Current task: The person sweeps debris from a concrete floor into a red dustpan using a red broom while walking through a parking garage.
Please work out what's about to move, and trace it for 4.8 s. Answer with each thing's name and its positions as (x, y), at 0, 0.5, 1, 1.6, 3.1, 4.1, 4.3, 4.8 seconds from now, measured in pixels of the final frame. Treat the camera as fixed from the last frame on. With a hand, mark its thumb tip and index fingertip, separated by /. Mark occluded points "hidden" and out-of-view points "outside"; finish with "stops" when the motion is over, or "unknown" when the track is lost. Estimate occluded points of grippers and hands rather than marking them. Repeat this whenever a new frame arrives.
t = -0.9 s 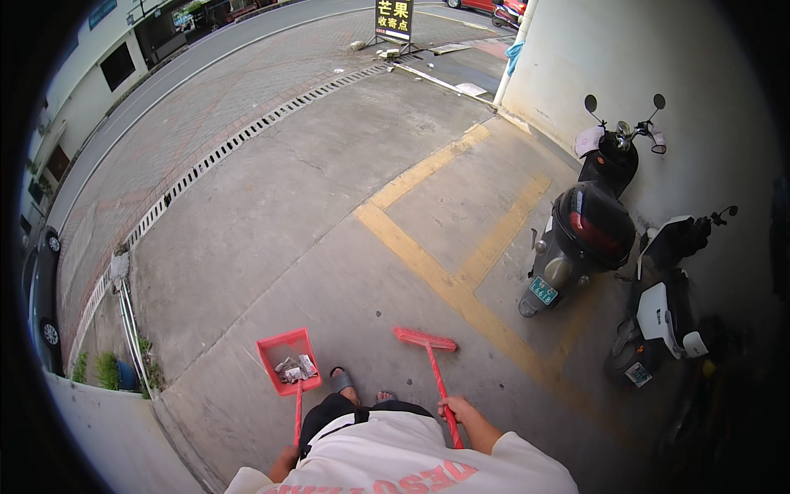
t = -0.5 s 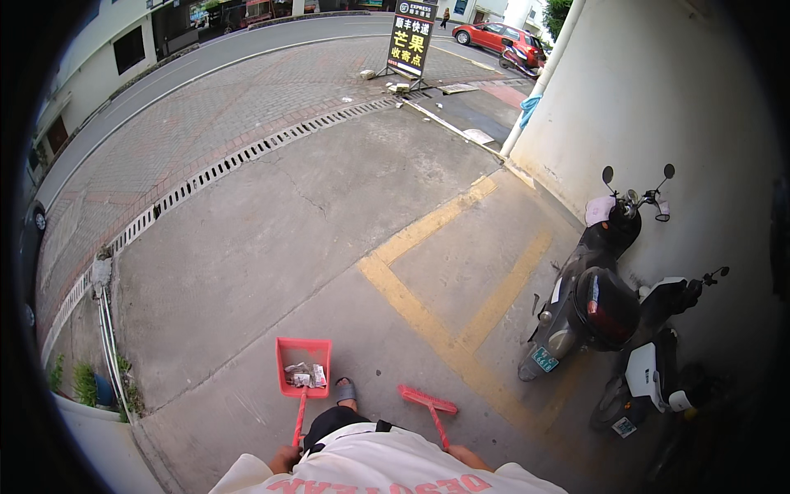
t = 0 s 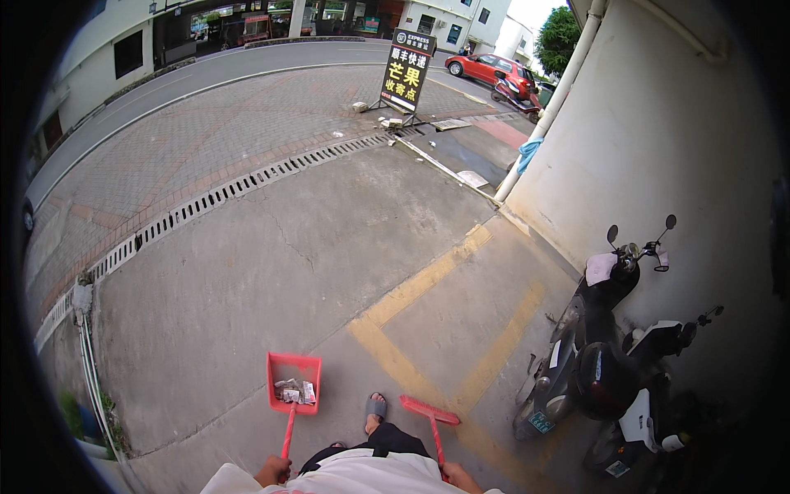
red long-handled dustpan: (294, 388) (281, 348) (280, 312) (287, 288) (281, 288) (320, 200) (321, 194) (346, 174)
red broom: (434, 424) (416, 392) (404, 349) (387, 323) (384, 315) (409, 278) (400, 259) (425, 227)
left hand: (293, 465)/(289, 467) (288, 419)/(282, 419) (282, 374)/(280, 370) (276, 334)/(275, 338) (266, 339)/(264, 344) (316, 229)/(311, 239) (310, 226)/(306, 231) (330, 197)/(328, 199)
right hand: (434, 466)/(431, 468) (425, 411)/(424, 415) (411, 373)/(413, 374) (393, 347)/(399, 349) (399, 337)/(400, 342) (418, 274)/(416, 275) (418, 264)/(414, 266) (417, 224)/(415, 224)

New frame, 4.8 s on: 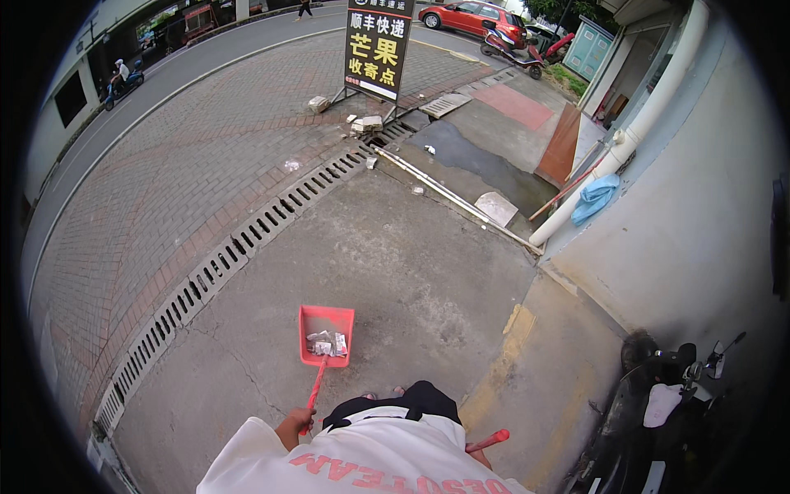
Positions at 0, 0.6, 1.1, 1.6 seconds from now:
red long-handled dustpan: (326, 341) (331, 289) (350, 218) (398, 155)
red broom: (476, 446) (463, 319) (470, 257) (495, 242)
left hand: (315, 412)/(313, 419) (313, 351)/(307, 352) (333, 264)/(327, 269) (376, 192)/(373, 196)
right hand: (463, 437)/(461, 440) (475, 322)/(471, 322) (478, 265)/(476, 264) (479, 235)/(479, 235)

